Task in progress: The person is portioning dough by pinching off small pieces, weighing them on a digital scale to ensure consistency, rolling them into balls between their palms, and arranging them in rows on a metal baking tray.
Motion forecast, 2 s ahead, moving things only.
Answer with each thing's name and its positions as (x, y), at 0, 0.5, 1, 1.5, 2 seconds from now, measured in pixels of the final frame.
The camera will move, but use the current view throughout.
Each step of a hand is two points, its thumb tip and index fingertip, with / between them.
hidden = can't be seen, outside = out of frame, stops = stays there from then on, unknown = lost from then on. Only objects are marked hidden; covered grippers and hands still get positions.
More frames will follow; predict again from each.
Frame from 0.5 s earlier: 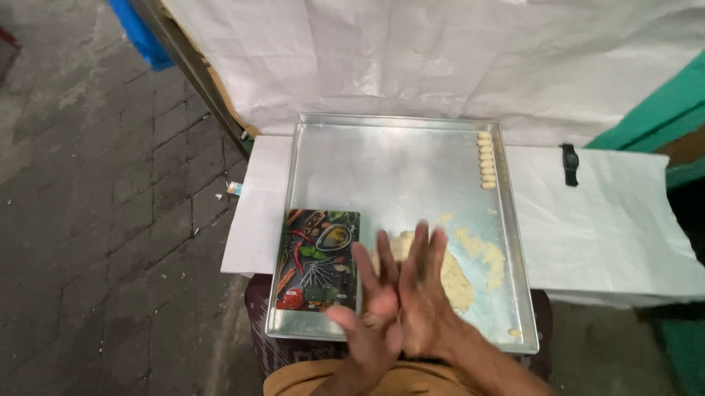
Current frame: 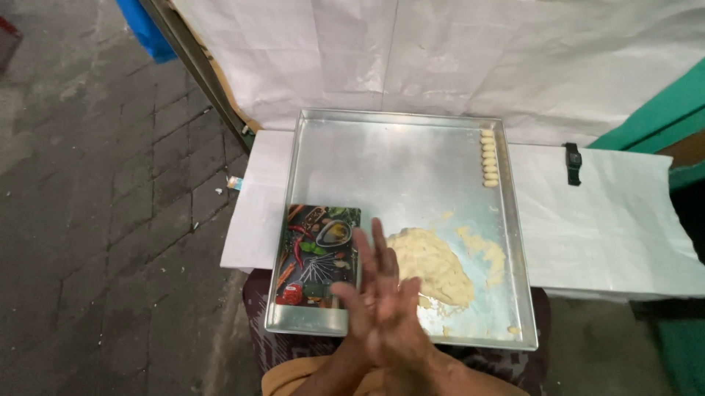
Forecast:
left hand: (334, 284)/(361, 234) (351, 287)/(387, 236) (328, 315)/(355, 251) (328, 301)/(346, 233) (351, 303)/(362, 297)
right hand: (362, 327)/(383, 289) (367, 385)/(391, 301) (352, 306)/(371, 273) (363, 293)/(357, 284) (359, 326)/(375, 268)

